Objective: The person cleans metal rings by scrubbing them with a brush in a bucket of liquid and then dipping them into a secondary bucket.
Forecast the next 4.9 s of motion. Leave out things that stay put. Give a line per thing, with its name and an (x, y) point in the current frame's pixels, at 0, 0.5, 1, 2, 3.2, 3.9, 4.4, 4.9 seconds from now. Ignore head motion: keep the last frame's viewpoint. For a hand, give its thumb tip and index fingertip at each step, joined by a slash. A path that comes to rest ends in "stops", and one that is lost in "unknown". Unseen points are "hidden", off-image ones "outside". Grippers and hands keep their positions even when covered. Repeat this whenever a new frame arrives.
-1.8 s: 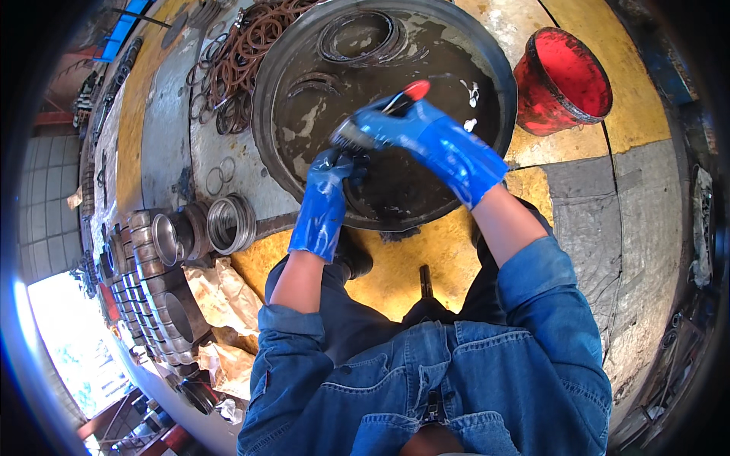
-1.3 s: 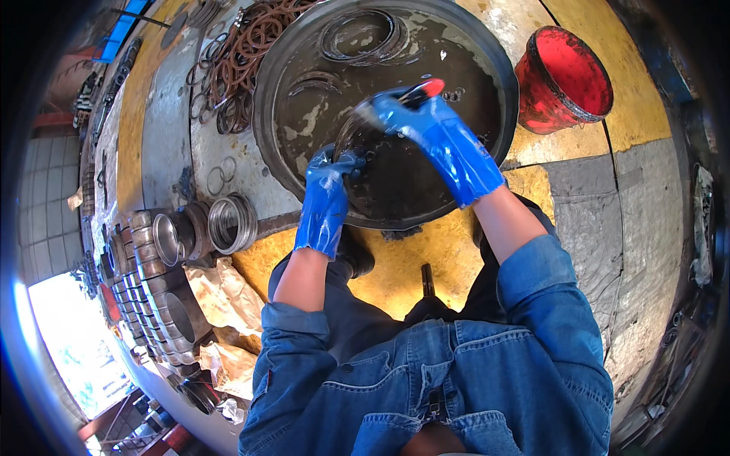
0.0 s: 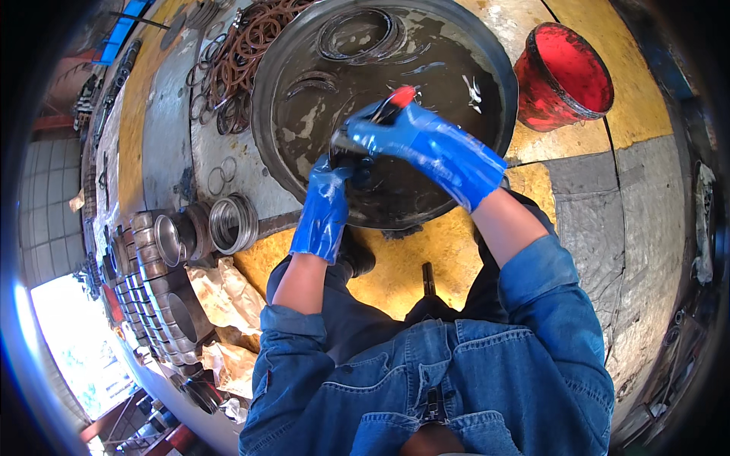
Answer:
red-tipped brush: (374, 119) (381, 106) (440, 101) (405, 96) (451, 88) (385, 105) (434, 108) (445, 89)
bunch of thin metal rings: (351, 148) (353, 146) (376, 127) (361, 136) (379, 137) (352, 151) (373, 132) (371, 130)
left hand: (348, 159)/(352, 151) (343, 153)/(346, 147) (369, 149)/(378, 144) (346, 157)/(346, 144) (357, 147)/(372, 149) (350, 158)/(351, 147) (369, 148)/(375, 143) (359, 147)/(370, 145)
right hand: (362, 127)/(361, 126) (368, 111)/(361, 108) (430, 97)/(436, 107) (383, 103)/(389, 109) (441, 86)/(446, 93) (366, 115)/(370, 117) (424, 105)/(430, 108) (438, 89)/(442, 95)

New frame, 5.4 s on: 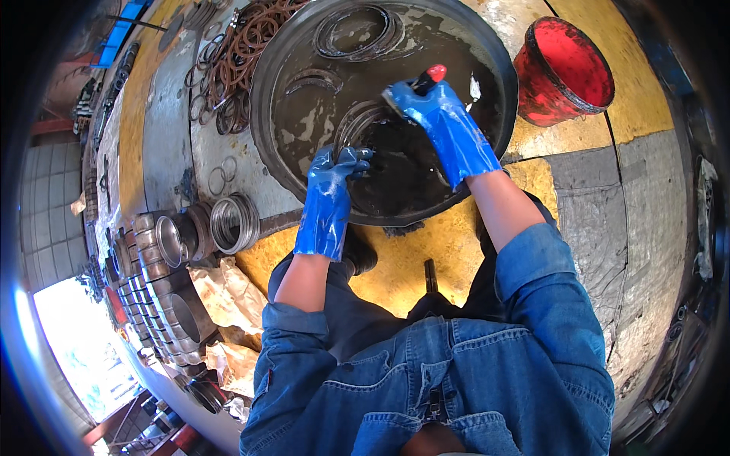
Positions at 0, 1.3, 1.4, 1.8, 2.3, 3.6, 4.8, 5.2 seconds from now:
red-tipped brush: (412, 91) (402, 91) (371, 111) (412, 92) (427, 99) (392, 98) (397, 127) (390, 146)
bunch of thin metal rings: (363, 128) (351, 129) (345, 149) (353, 123) (366, 124) (354, 139) (366, 104) (367, 110)
left hand: (353, 152)/(355, 146) (340, 149)/(346, 144) (340, 152)/(344, 144) (342, 151)/(344, 143) (353, 150)/(357, 139) (352, 153)/(355, 146) (342, 121)/(366, 120) (331, 120)/(356, 117)
right hand: (379, 98)/(381, 99) (389, 94)/(388, 95) (359, 114)/(356, 110) (386, 94)/(389, 102) (414, 99)/(421, 107) (380, 103)/(381, 109) (384, 138)/(390, 139) (373, 153)/(375, 154)

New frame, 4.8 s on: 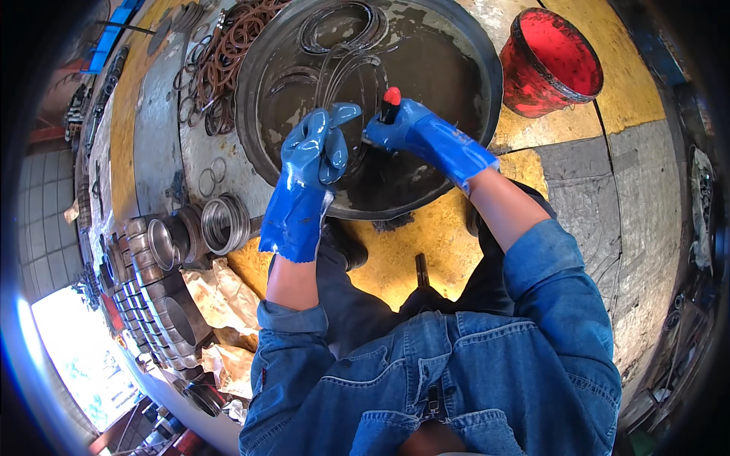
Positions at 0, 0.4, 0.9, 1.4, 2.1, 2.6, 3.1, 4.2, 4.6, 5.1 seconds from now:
red-tipped brush: (382, 120) (375, 139) (431, 144) (416, 145) (403, 143) (415, 143) (438, 146) (479, 158) stops
bunch of thin metal rings: (349, 97) (349, 103) (315, 129) (378, 166) (372, 161) (281, 76) (165, 195) (218, 224) stops
left hand: (325, 115)/(350, 113) (314, 114)/(339, 110) (295, 119)/(323, 111) (349, 166)/(367, 158) (340, 137)/(362, 134) (238, 29)/(262, 18) (116, 192)/(123, 169) (229, 217)/(229, 219) (234, 220)/(233, 222) (239, 211)/(237, 217)
right hand: (370, 131)/(376, 132) (358, 146)/(360, 147) (421, 144)/(422, 132) (411, 142)/(417, 137) (402, 144)/(409, 138) (413, 138)/(418, 133) (428, 138)/(434, 133) (465, 150)/(467, 143) (467, 151)/(468, 143) (461, 153)/(465, 145)

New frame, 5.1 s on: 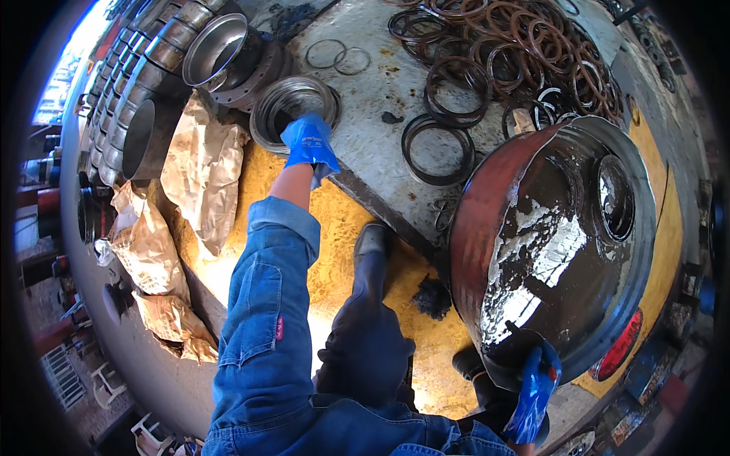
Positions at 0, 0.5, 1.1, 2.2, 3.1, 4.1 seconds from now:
red-tipped brush: (536, 363) (544, 344) (534, 319) (584, 312) (594, 322) (561, 312)
bunch of rusty metal rings: (566, 180) (566, 180) (566, 180) (566, 180) (566, 180) (488, 244)
left hand: (328, 126)/(316, 125) (324, 141)/(321, 135) (591, 266)/(573, 261) (545, 255)/(532, 218) (508, 228)/(511, 215) (517, 276)/(527, 268)
right hand: (537, 350)/(541, 344) (531, 337)/(532, 336) (532, 325)/(533, 321) (584, 306)/(577, 302) (594, 319)/(585, 320) (564, 318)/(562, 298)

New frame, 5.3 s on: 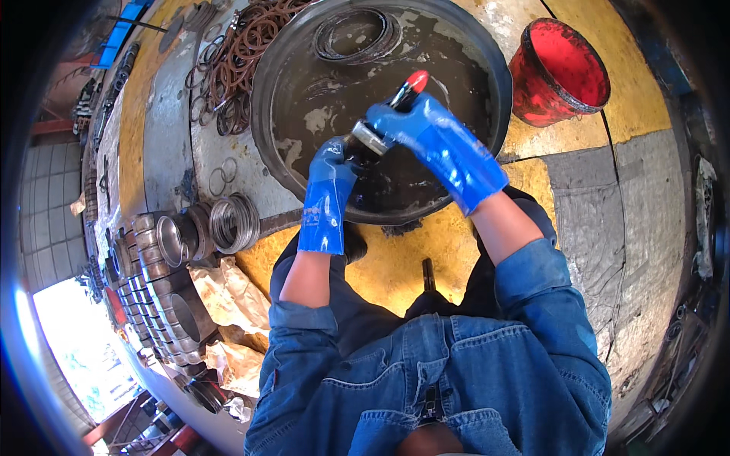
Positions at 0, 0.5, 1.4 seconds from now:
red-tipped brush: (386, 119) (421, 123) (388, 188)
bunch of rusty metal rings: (360, 154) (376, 130) (364, 142)
left hand: (358, 159)/(355, 143) (360, 152)/(356, 144) (360, 144)/(375, 135)
right hand: (374, 113)/(384, 119) (412, 128)/(427, 127) (391, 194)/(372, 183)

